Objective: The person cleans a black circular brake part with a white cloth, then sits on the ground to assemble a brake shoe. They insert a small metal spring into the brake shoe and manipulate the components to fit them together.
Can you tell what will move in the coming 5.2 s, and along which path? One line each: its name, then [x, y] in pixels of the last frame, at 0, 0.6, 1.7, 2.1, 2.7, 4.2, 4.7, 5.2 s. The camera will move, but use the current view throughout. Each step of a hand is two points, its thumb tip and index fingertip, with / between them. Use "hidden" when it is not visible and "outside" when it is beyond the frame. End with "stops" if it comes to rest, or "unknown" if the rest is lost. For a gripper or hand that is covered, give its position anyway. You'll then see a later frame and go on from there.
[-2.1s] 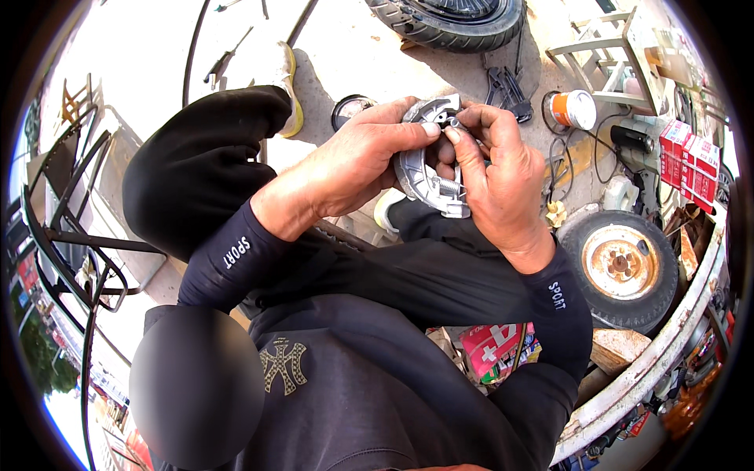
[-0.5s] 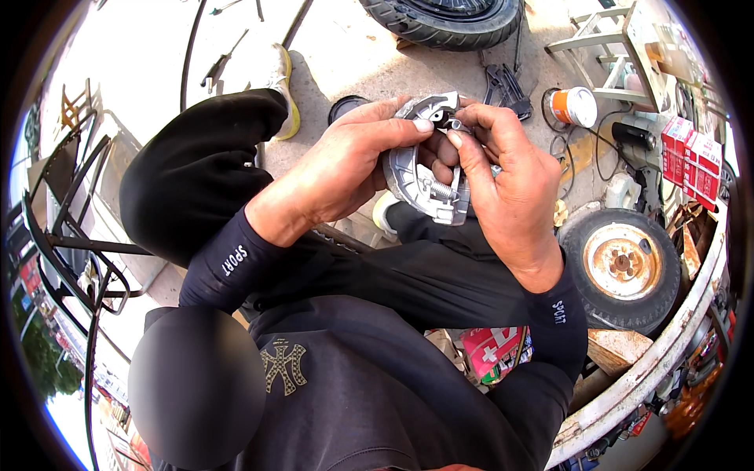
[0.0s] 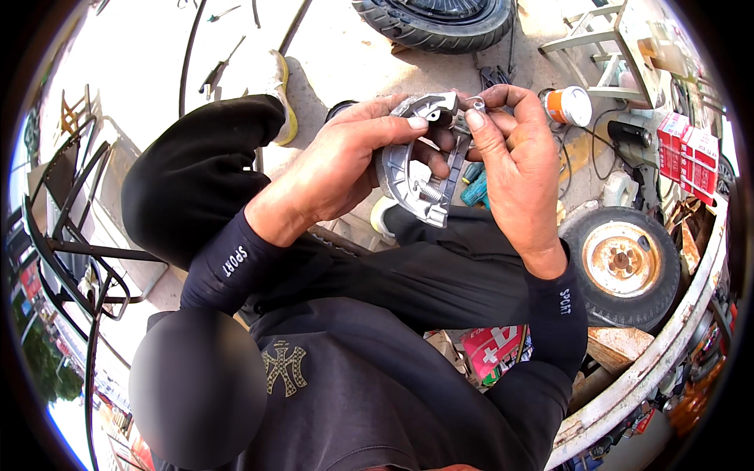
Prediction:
silver brake shoe pair with springs: [424, 159] [418, 150] [431, 156] [425, 152] [419, 141] [424, 128] [422, 129] [423, 135]
left hand: [417, 115]/[445, 114] [407, 104]/[439, 102] [421, 114]/[446, 105] [418, 106]/[443, 101] [412, 80]/[440, 90] [411, 102]/[414, 83] [407, 97]/[415, 78] [407, 102]/[420, 86]
right hand: [474, 112]/[478, 104] [450, 119]/[466, 99] [450, 123]/[464, 106] [445, 126]/[457, 107] [460, 113]/[456, 78] [468, 105]/[446, 91] [466, 110]/[443, 93] [465, 114]/[439, 96]

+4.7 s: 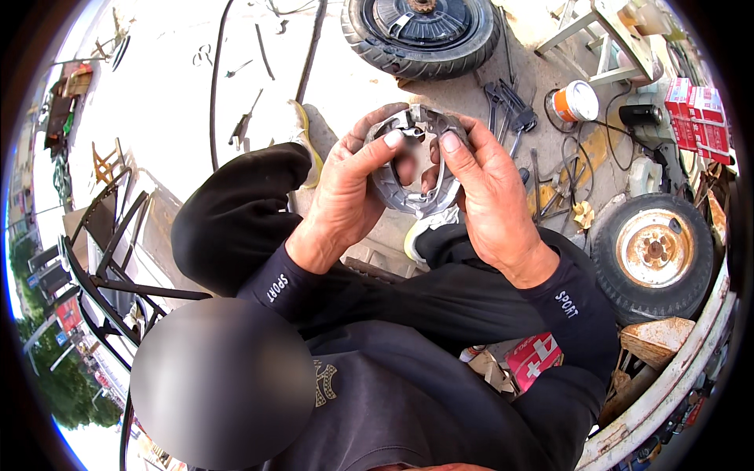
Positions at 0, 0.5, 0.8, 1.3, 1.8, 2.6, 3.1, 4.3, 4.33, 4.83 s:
left hand: [397, 134]/[405, 114] [398, 138]/[411, 120] [401, 141]/[413, 128] [391, 145]/[404, 125] [401, 146]/[404, 123] [405, 148]/[408, 128] [406, 151]/[407, 126] [416, 161]/[400, 122] stops

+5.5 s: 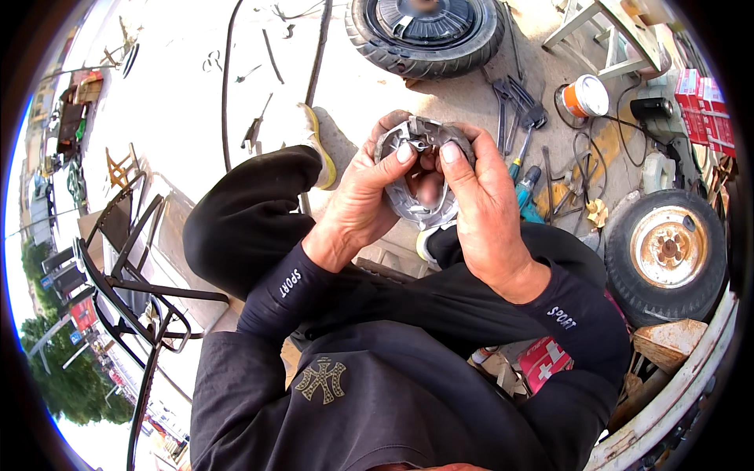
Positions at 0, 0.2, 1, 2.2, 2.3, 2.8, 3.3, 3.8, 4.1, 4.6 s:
silver brake shoe pair with springs: [423, 171] [423, 170] [421, 171] [421, 172] [422, 172] [421, 168] [420, 159] [422, 162] [422, 161] [432, 146]
left hand: [407, 148]/[415, 124] [410, 148]/[422, 134] [404, 145]/[428, 141] [399, 154]/[425, 148] [398, 154]/[426, 147] [394, 156]/[427, 147] [394, 150]/[426, 144] [395, 151]/[422, 145] [394, 146]/[421, 138] [405, 128]/[429, 107]
right hand: [448, 143]/[438, 137] [444, 143]/[434, 138] [441, 142]/[428, 136] [439, 145]/[430, 139] [440, 145]/[431, 137] [433, 144]/[429, 134] [430, 137]/[427, 125] [431, 143]/[418, 117] [430, 134]/[421, 106] [434, 122]/[433, 91]

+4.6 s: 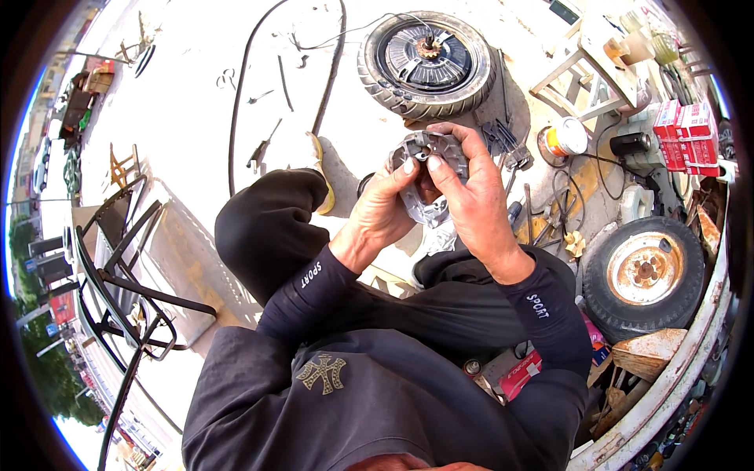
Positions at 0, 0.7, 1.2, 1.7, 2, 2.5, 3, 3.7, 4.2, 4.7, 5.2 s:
silver brake shoe pair with springs: [428, 175] [426, 185] [411, 178] [407, 170] [407, 170] [410, 174] [408, 175] [410, 178] [407, 178] stops
left hand: [409, 160]/[427, 144] [420, 164]/[426, 149] [397, 165]/[399, 147] [400, 169]/[394, 154] [402, 169]/[394, 153] [406, 169]/[396, 154] [403, 162]/[396, 153] [417, 147]/[409, 144] [414, 146]/[405, 138] [417, 144]/[402, 142] [414, 140]/[404, 136]
right hand: [431, 156]/[431, 132] [431, 164]/[426, 144] [428, 154]/[415, 136] [422, 147]/[408, 133] [425, 147]/[409, 136] [428, 149]/[412, 140] [429, 151]/[412, 138] [425, 145]/[409, 143] [423, 151]/[409, 149] [414, 192]/[413, 182] [415, 188]/[404, 176]

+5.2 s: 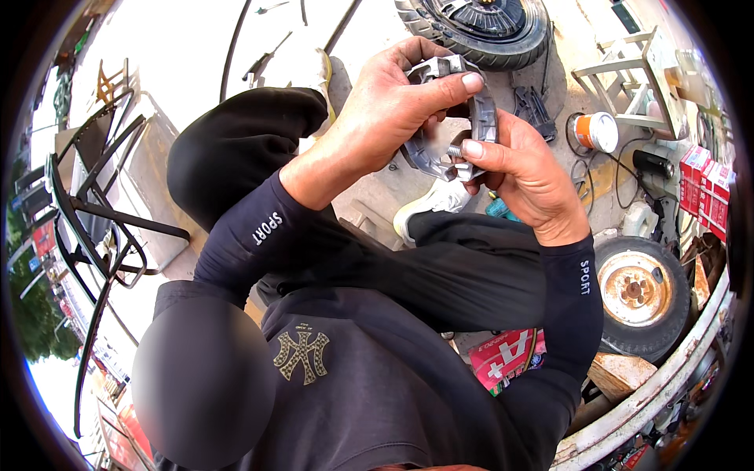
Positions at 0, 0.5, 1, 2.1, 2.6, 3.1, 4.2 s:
silver brake shoe pair with springs: [450, 119] [448, 127] [459, 133] [460, 135] [463, 133] [460, 138] [457, 135]
left hand: [477, 80]/[460, 72] [478, 90]/[460, 76] [488, 98]/[473, 84] [496, 110]/[482, 82] [497, 105]/[480, 84] [495, 107]/[476, 87] [490, 100]/[475, 80]
right hand: [466, 139]/[447, 120] [464, 152]/[438, 129] [467, 154]/[449, 129] [470, 167]/[454, 134] [470, 157]/[467, 141] [465, 161]/[460, 146] [463, 160]/[452, 143]

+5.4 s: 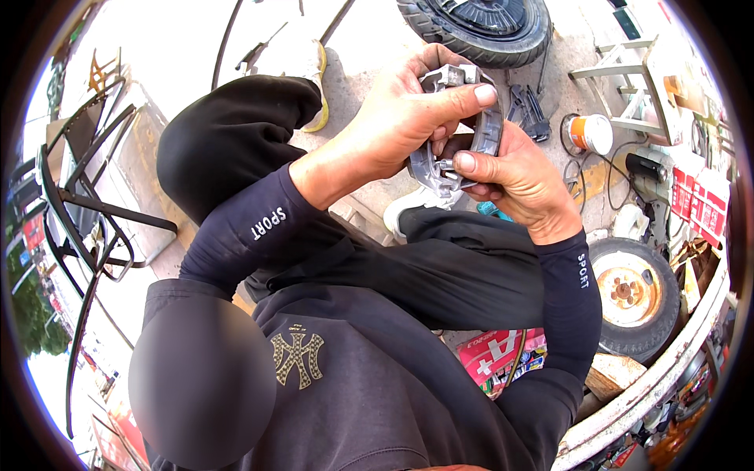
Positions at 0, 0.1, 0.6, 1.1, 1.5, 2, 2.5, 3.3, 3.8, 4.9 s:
silver brake shoe pair with springs: [455, 130] [457, 132] [458, 127] [457, 126] [457, 120] [457, 119] [471, 130] [459, 117] [458, 113] [461, 104]
left hand: [491, 93]/[477, 77] [492, 95]/[478, 77] [490, 93]/[478, 77] [487, 91]/[475, 76] [483, 90]/[469, 70] [468, 69]/[465, 76] [490, 96]/[477, 92] [463, 102]/[457, 63] [463, 93]/[452, 62] [425, 45]/[444, 71]
right hand: [458, 161]/[440, 141] [457, 161]/[441, 140] [461, 156]/[447, 135] [461, 151]/[453, 135] [460, 142]/[462, 126] [478, 131]/[465, 122] [487, 151]/[482, 125] [453, 178]/[461, 114] [445, 167]/[448, 146] [469, 152]/[467, 156]

